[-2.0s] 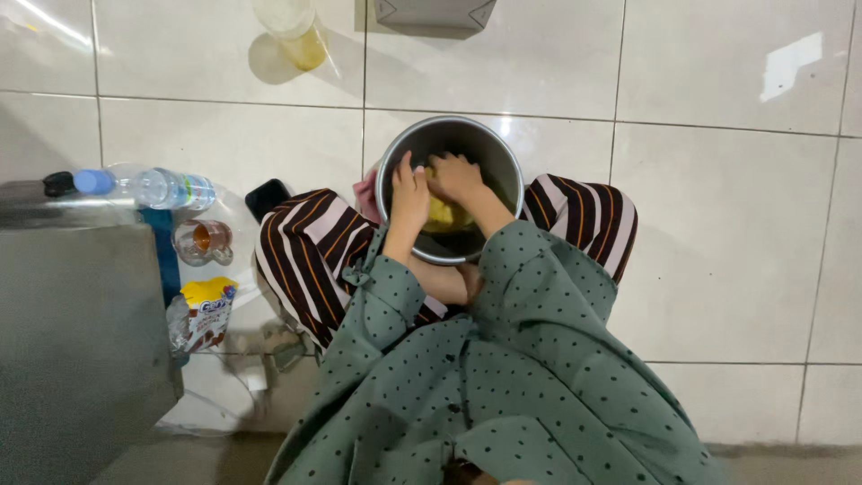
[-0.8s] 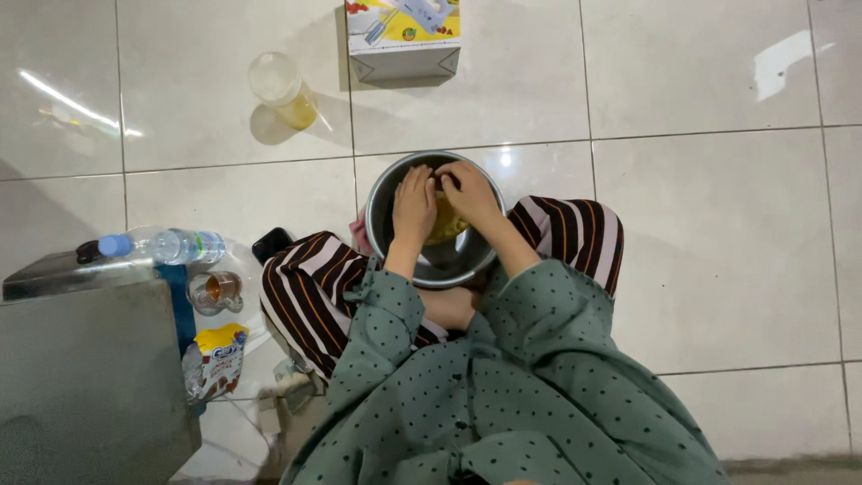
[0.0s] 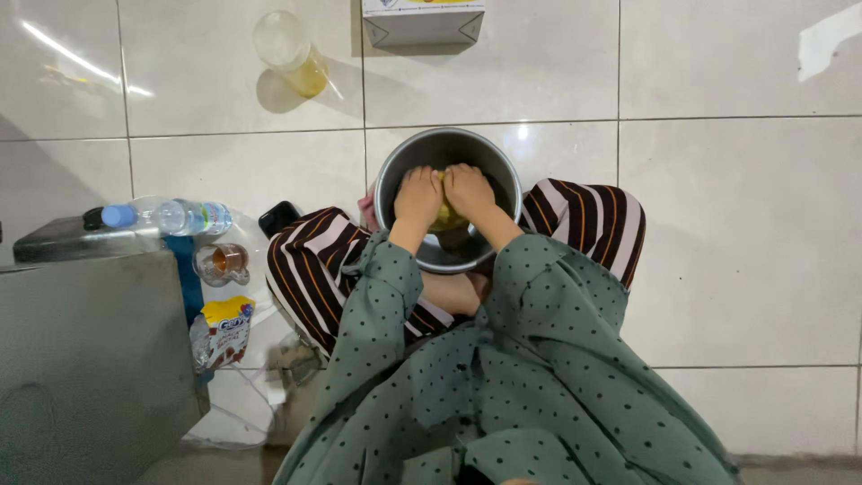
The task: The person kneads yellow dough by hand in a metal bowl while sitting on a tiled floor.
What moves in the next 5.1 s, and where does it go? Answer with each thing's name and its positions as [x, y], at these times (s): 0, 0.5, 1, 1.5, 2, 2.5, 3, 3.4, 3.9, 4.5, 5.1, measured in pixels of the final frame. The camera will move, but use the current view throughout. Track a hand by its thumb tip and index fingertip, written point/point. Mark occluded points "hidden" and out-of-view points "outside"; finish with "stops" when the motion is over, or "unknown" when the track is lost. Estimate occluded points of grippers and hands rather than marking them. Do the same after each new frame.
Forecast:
yellow dough: [443, 202] [447, 206] [447, 211] [455, 212] [438, 214] [449, 177] [448, 206] [452, 207] [452, 210] [451, 223] [437, 189]
left hand: [438, 173]/[432, 171] [443, 188]/[430, 182] [443, 194]/[428, 185] [432, 179]/[422, 173] [411, 185]/[410, 174] [412, 180]/[416, 166] [438, 182]/[438, 174] [442, 186]/[436, 171] [448, 207]/[441, 192] [437, 193]/[435, 186] [408, 177]/[412, 162]
right hand: [444, 171]/[446, 174] [447, 190]/[453, 181] [449, 195]/[449, 183] [442, 186]/[445, 175] [428, 246]/[424, 194] [456, 208]/[436, 177] [447, 167]/[448, 157] [446, 185]/[455, 178] [456, 204]/[465, 192] [442, 219]/[450, 186] [444, 223]/[442, 174]

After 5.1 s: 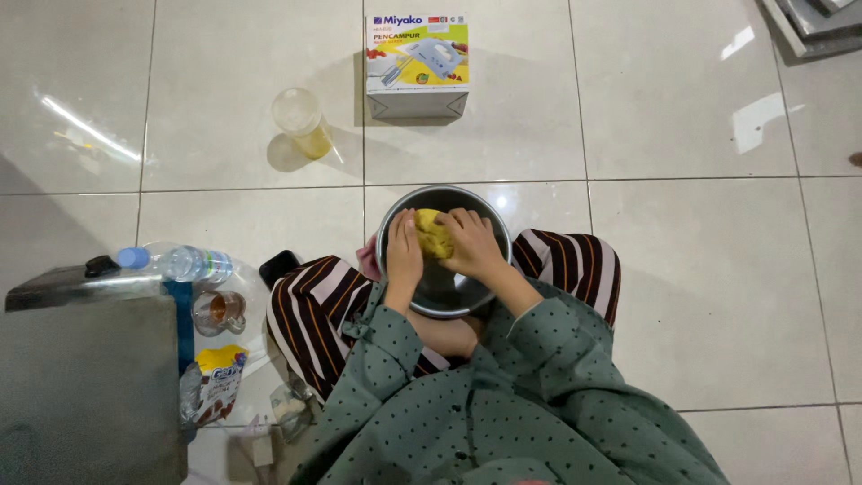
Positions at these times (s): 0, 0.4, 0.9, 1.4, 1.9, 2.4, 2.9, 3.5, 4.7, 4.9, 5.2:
yellow dough: [434, 233] [449, 241] [440, 256] [440, 253] [444, 260] [433, 245] [436, 244] [436, 251] [430, 243] [447, 240] [447, 245]
left hand: [408, 221]/[411, 209] [431, 220]/[430, 210] [435, 226]/[433, 223] [435, 237]/[431, 227] [416, 217]/[418, 221] [413, 216]/[421, 210] [426, 217]/[424, 214] [431, 222]/[424, 224] [402, 224]/[407, 218] [424, 220]/[441, 222] [424, 230]/[432, 223]
right hand: [440, 265]/[437, 220] [448, 230]/[442, 214] [437, 230]/[436, 225] [438, 237]/[437, 229] [423, 266]/[424, 227] [422, 272]/[421, 227] [439, 222]/[440, 218] [439, 223]/[440, 225] [430, 262]/[423, 230] [445, 260]/[459, 236] [428, 216]/[428, 207]

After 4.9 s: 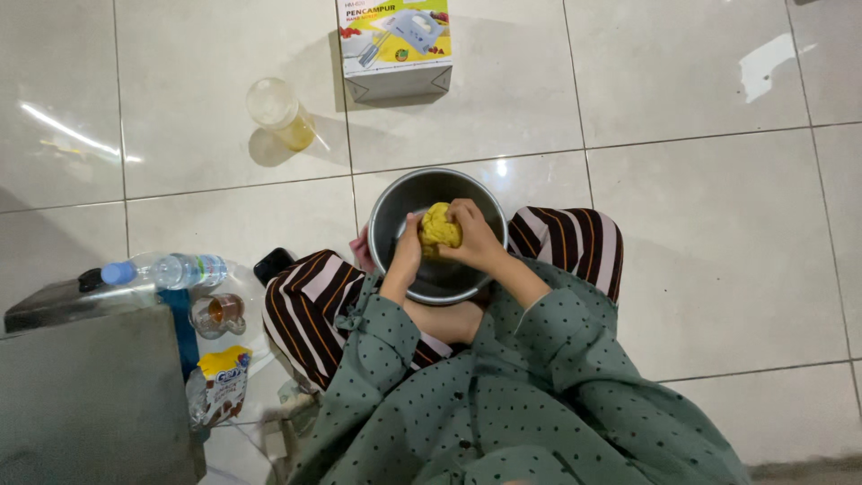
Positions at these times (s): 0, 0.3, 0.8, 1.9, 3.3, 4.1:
yellow dough: [439, 228] [439, 232] [444, 229] [442, 239] [425, 242] [425, 239]
left hand: [412, 209]/[432, 209] [412, 220]/[422, 211] [386, 210]/[392, 199] [383, 214]/[391, 204] [462, 233]/[462, 221] [464, 223]/[460, 215]
right hand: [438, 248]/[451, 222] [417, 204]/[417, 195] [410, 248]/[405, 232] [398, 235]/[396, 234] [466, 198]/[459, 192] [467, 197]/[461, 191]

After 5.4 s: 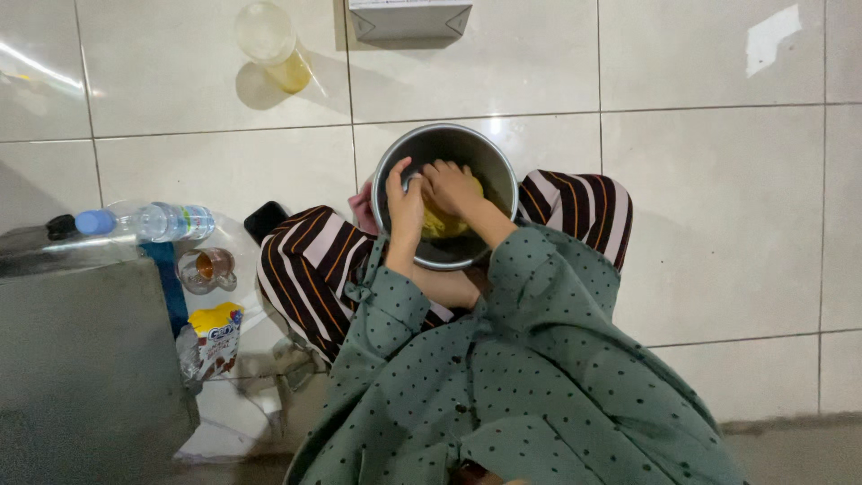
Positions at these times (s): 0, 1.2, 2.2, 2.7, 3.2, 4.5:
yellow dough: [446, 212] [430, 205] [438, 204] [445, 200] [443, 224] [442, 186]
left hand: [415, 177]/[408, 157] [479, 207]/[476, 185] [464, 213]/[463, 189] [459, 185]/[450, 183] [416, 168]/[409, 157] [427, 170]/[412, 155]
right hand: [421, 183]/[428, 179] [485, 162]/[471, 155] [484, 156]/[468, 153] [474, 155]/[461, 145] [437, 204]/[440, 198] [464, 177]/[470, 174]

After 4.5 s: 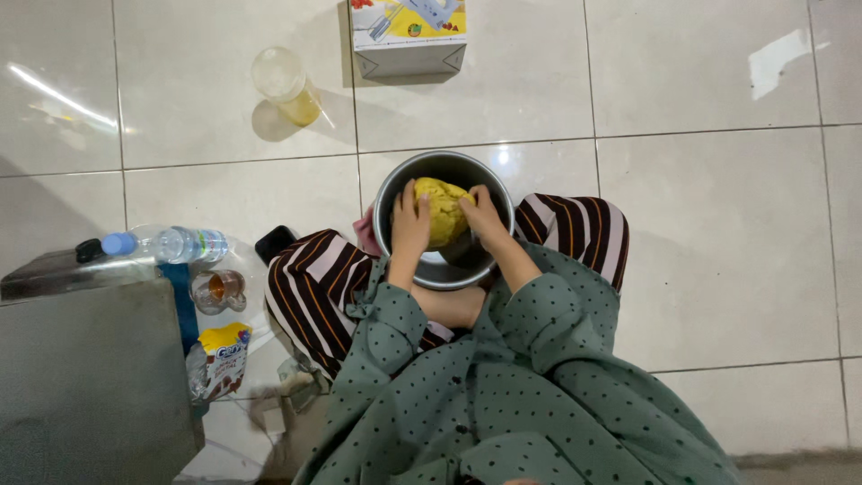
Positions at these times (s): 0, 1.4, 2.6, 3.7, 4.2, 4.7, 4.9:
yellow dough: [440, 209] [451, 239] [440, 214] [446, 206] [438, 228] stops
left hand: [424, 194]/[412, 179] [409, 199]/[411, 190] [425, 203]/[422, 189] [417, 193]/[421, 183] [404, 194]/[407, 187] [400, 189]/[405, 179] [397, 192]/[402, 182]
right hand: [461, 201]/[467, 198] [430, 259]/[429, 222] [435, 245]/[446, 222] [456, 216]/[467, 193] [417, 196]/[420, 189] [410, 194]/[413, 182] [414, 206]/[416, 191]

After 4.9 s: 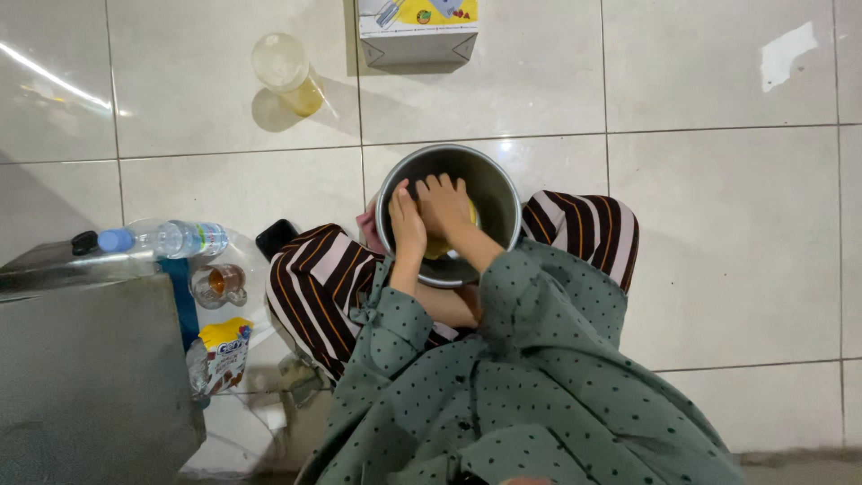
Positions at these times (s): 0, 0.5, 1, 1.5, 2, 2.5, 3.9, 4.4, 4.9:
yellow dough: [446, 226] [443, 227] [454, 227] [452, 215] [447, 192] [440, 187] [444, 186] [445, 193] [442, 176]
metal mixing bowl: [448, 214] [448, 215] [451, 220] [451, 219] [448, 206] [447, 202] [440, 183] [441, 191] [444, 179]
left hand: [401, 192]/[406, 180] [403, 191]/[412, 181] [406, 191]/[400, 175] [420, 194]/[419, 187] [416, 176]/[406, 167] [403, 173]/[400, 170] [416, 173]/[415, 164] stops
right hand: [418, 204]/[420, 189] [418, 210]/[416, 185] [451, 235]/[460, 204] [436, 254]/[439, 220] [436, 225]/[438, 192] [440, 205]/[455, 182] [437, 230]/[432, 198] [444, 235]/[432, 218] [444, 195]/[436, 179]

